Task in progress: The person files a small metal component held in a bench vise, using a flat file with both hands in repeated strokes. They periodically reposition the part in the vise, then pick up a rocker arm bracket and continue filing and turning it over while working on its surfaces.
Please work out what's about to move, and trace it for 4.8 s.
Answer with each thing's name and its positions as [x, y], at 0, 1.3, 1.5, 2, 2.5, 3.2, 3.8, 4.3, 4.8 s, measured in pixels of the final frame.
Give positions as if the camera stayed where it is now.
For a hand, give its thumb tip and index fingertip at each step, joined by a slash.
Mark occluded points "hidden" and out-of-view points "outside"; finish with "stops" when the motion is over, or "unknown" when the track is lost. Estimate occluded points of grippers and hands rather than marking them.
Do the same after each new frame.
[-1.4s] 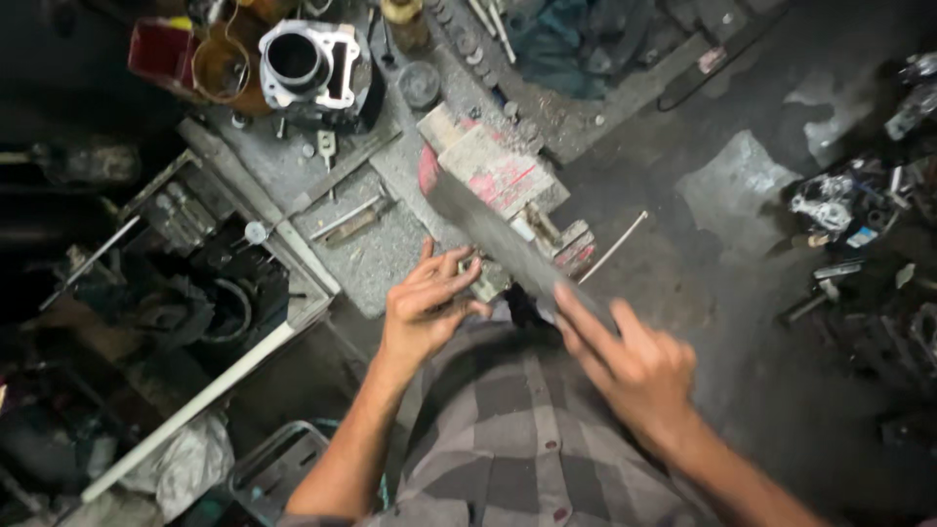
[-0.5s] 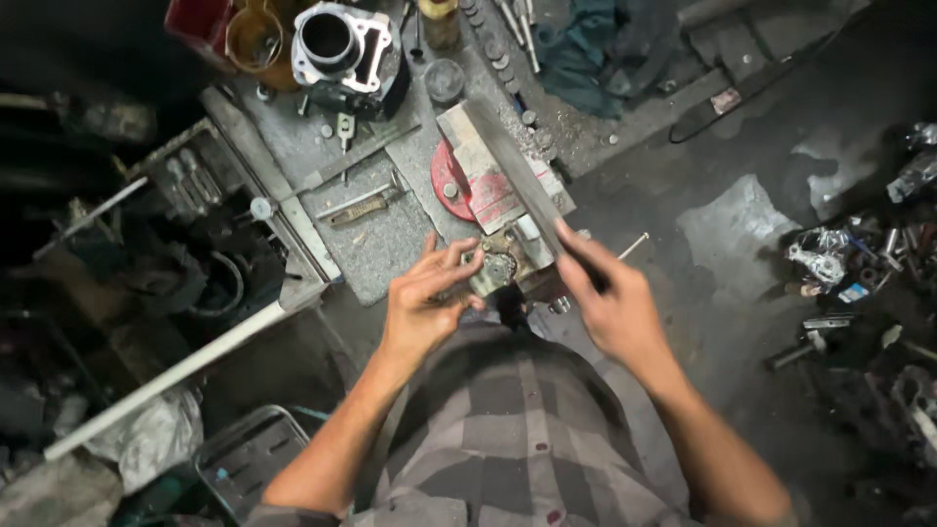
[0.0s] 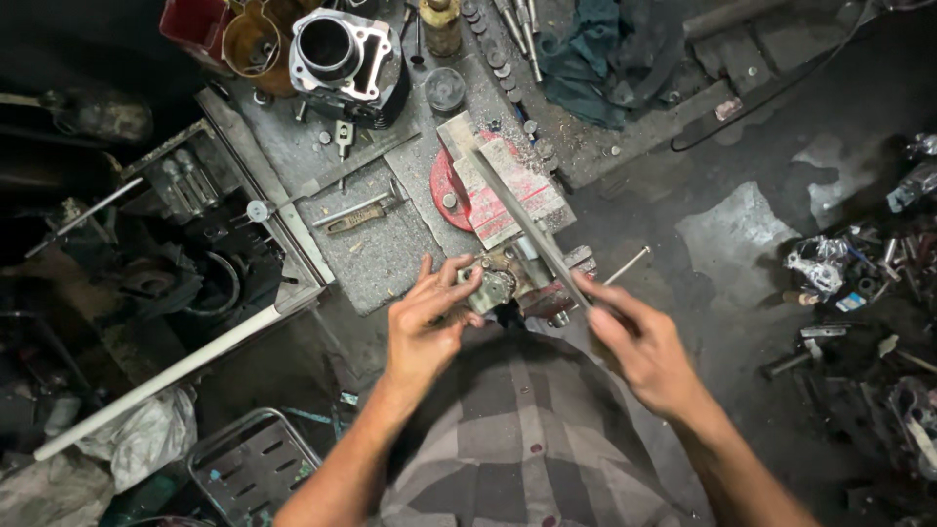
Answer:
flat metal file: [539, 243] [535, 201] [573, 288] [563, 251] [560, 185] [642, 325] [639, 280] [630, 258] [630, 239]
left hand: [460, 321]/[478, 273] [469, 307]/[486, 267] [473, 307]/[489, 269] [474, 305]/[492, 267] [483, 308]/[500, 266] [452, 241]/[464, 223] [476, 238]/[473, 211] [518, 253]/[492, 229] [492, 265]/[474, 236]
right hand: [596, 320]/[581, 284] [577, 293]/[571, 253] [591, 329]/[584, 287] [588, 335]/[589, 289] [594, 306]/[599, 267] [616, 403]/[672, 378] [630, 352]/[653, 313] [642, 326]/[646, 285] [656, 304]/[650, 258]

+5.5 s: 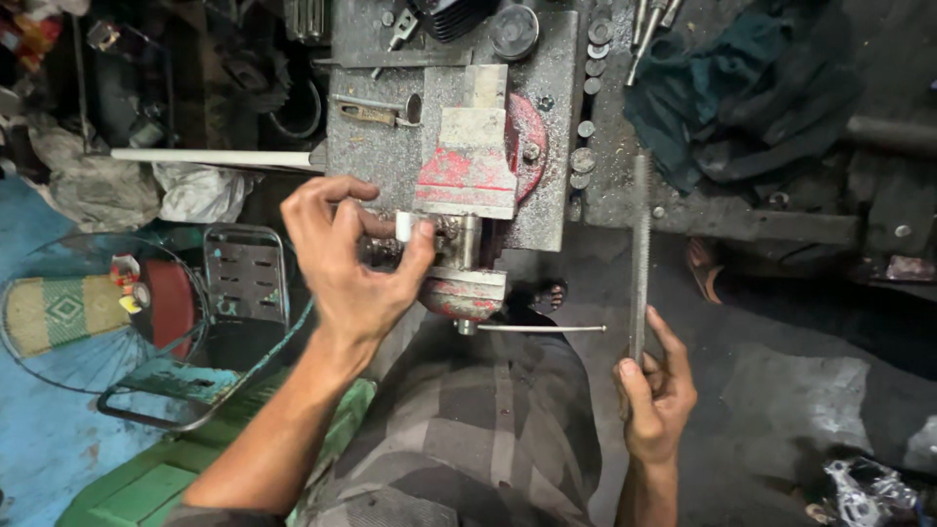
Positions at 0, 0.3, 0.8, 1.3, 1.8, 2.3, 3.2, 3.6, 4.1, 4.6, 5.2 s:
flat metal file: [638, 281] [672, 268] [644, 291] [610, 295] [561, 323] [536, 357] [580, 367] [526, 297] [481, 278] [483, 300] [490, 242]
left hand: [424, 224]/[381, 228] [420, 226]/[381, 232] [261, 186]/[238, 196] [274, 154]/[262, 140] [359, 195]/[373, 179] [420, 252]/[428, 208] [344, 100]/[342, 67] [400, 162]/[420, 122] [479, 142]/[484, 159] [473, 159]/[485, 188] [501, 100]/[505, 132]
right hand: [627, 364]/[653, 314] [654, 355]/[679, 304] [625, 370]/[653, 318] [577, 386]/[614, 338] [508, 396]/[563, 370] [470, 412]/[525, 400] [539, 439]/[587, 399] [512, 397]/[539, 337] [452, 368]/[490, 323] [468, 394]/[503, 351] [476, 342]/[496, 303]

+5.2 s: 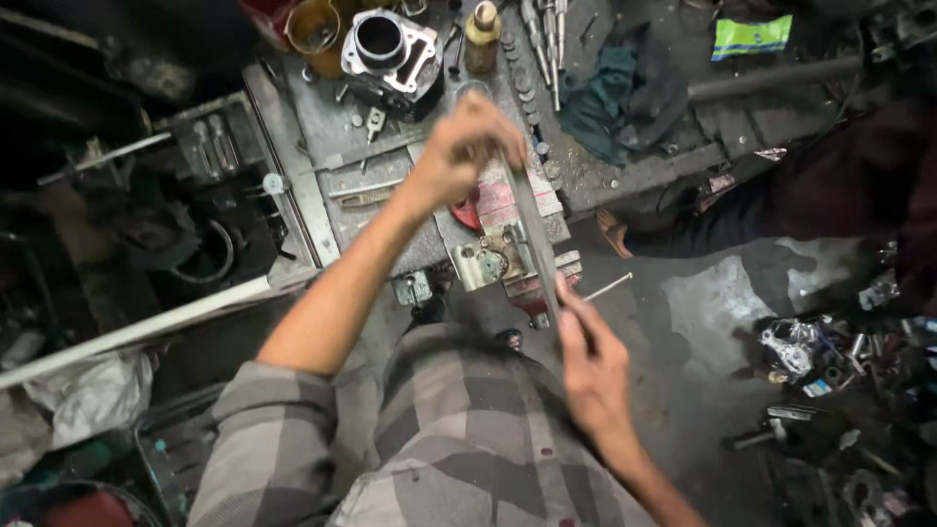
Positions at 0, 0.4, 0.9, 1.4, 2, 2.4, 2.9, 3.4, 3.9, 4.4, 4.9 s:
flat metal file: [540, 242] [558, 278] [558, 280] [555, 274] [539, 238] [550, 281] [552, 280] [551, 274] [551, 267] [550, 267] [546, 257]
left hand: [499, 145]/[518, 162] [502, 181]/[528, 191] [497, 174]/[528, 193] [501, 173]/[529, 190] [492, 145]/[516, 159] [508, 193]/[522, 204] [502, 178]/[528, 196] [512, 170]/[517, 193] [520, 174]/[519, 195] [520, 170]/[519, 191] [511, 166]/[511, 186]
right hand: [569, 318]/[564, 285] [584, 352]/[585, 315] [582, 347]/[583, 311] [579, 347]/[579, 309] [558, 314]/[560, 283] [575, 356]/[576, 322] [578, 352]/[580, 319] [574, 348]/[577, 314] [575, 346]/[580, 316] stops

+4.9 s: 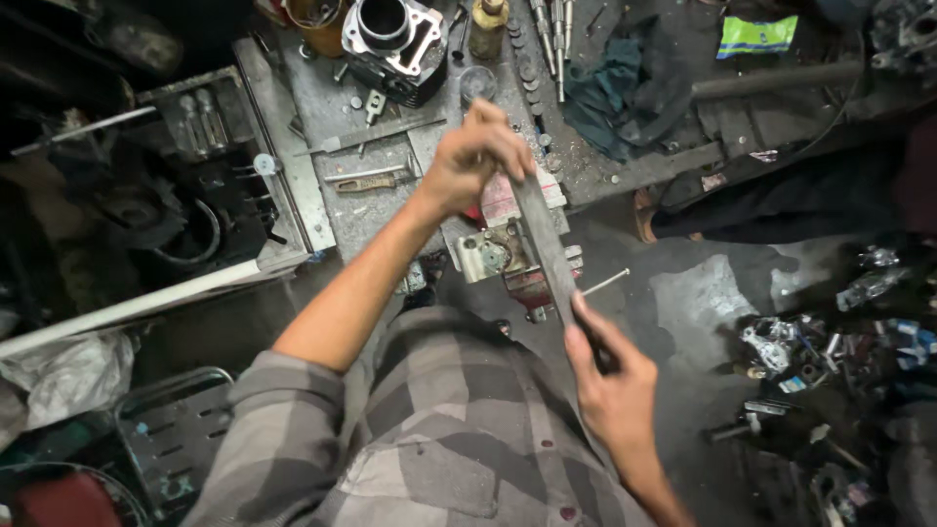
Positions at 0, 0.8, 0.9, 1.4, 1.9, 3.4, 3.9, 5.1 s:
flat metal file: [548, 249] [548, 189] [557, 252] [560, 254] [563, 262] [552, 270] [534, 285] [512, 209]
left hand: [515, 155]/[515, 175] [516, 84]/[517, 102] [528, 149]/[533, 176] [531, 156]/[531, 174] [515, 162]/[528, 180] [501, 204]/[515, 178] [516, 164]/[491, 191] [503, 82]/[502, 106]
right hand: [571, 333]/[578, 302] [568, 269]/[579, 236] [573, 325]/[586, 290] [573, 334]/[587, 299] [575, 329]/[594, 291] [577, 351]/[596, 318] [564, 371]/[583, 340] [522, 285]/[538, 252]

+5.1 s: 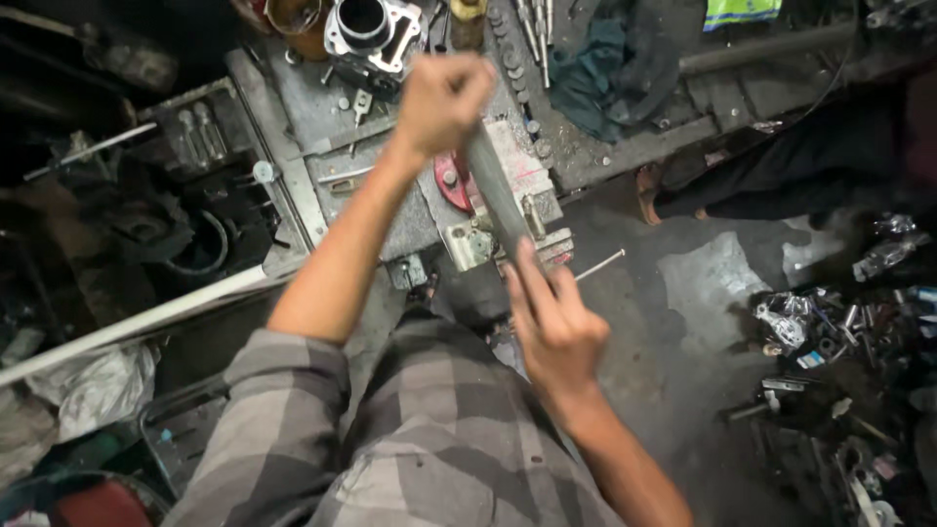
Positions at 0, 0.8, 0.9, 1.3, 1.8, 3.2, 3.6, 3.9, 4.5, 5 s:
flat metal file: [498, 198] [524, 262] [516, 222] [521, 250] [520, 255] [530, 252] [536, 256] [510, 128] [540, 214] [540, 247]
left hand: [482, 72]/[483, 96] [517, 131]/[490, 157] [508, 103]/[490, 130] [515, 128]/[485, 153] [507, 133]/[499, 151] [516, 120]/[503, 122] [523, 126]/[511, 125] unknown
right hand: [511, 271]/[524, 237] [547, 325]/[551, 295] [540, 305]/[536, 265] [544, 322]/[550, 291] [543, 311]/[553, 281] [562, 289]/[569, 271] [570, 296]/[576, 278] [551, 203]/[556, 186] [570, 258]/[569, 243] [569, 271]/[561, 258]

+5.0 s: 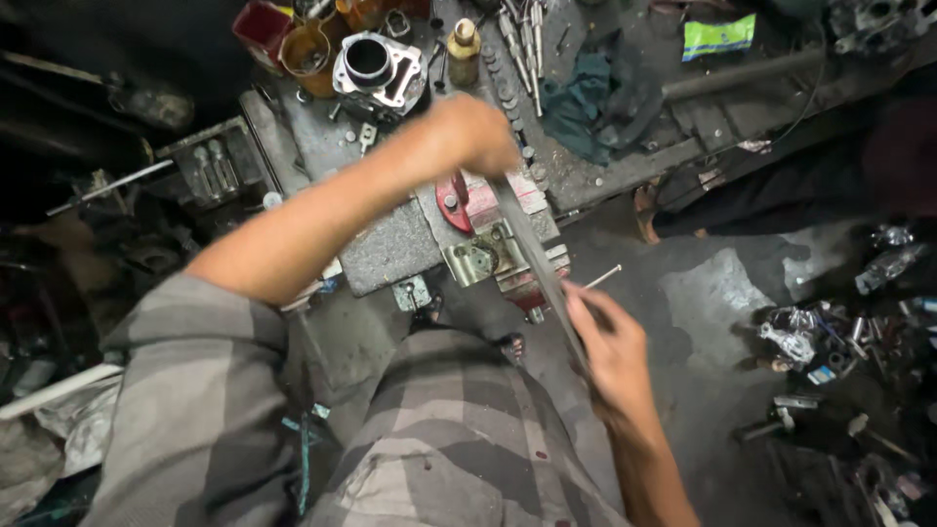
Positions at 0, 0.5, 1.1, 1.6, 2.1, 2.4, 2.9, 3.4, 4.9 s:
flat metal file: [537, 263] [586, 220] [509, 245] [521, 244] [537, 245] [518, 203] [527, 253] [524, 255] [531, 282]
left hand: [501, 149]/[479, 142] [557, 90]/[527, 98] [488, 171]/[497, 150] [486, 292]/[471, 230] [489, 286]/[478, 229] [486, 288]/[480, 228] [487, 285]/[476, 227] [485, 283]/[474, 225] [474, 296]/[467, 236]
right hand: [565, 285]/[557, 273] [613, 286]/[595, 255] [542, 332]/[534, 288] [556, 336]/[549, 291] [566, 314]/[551, 275] [554, 283]/[537, 244] [556, 313]/[541, 274] [551, 311]/[539, 271] [550, 362]/[553, 314]

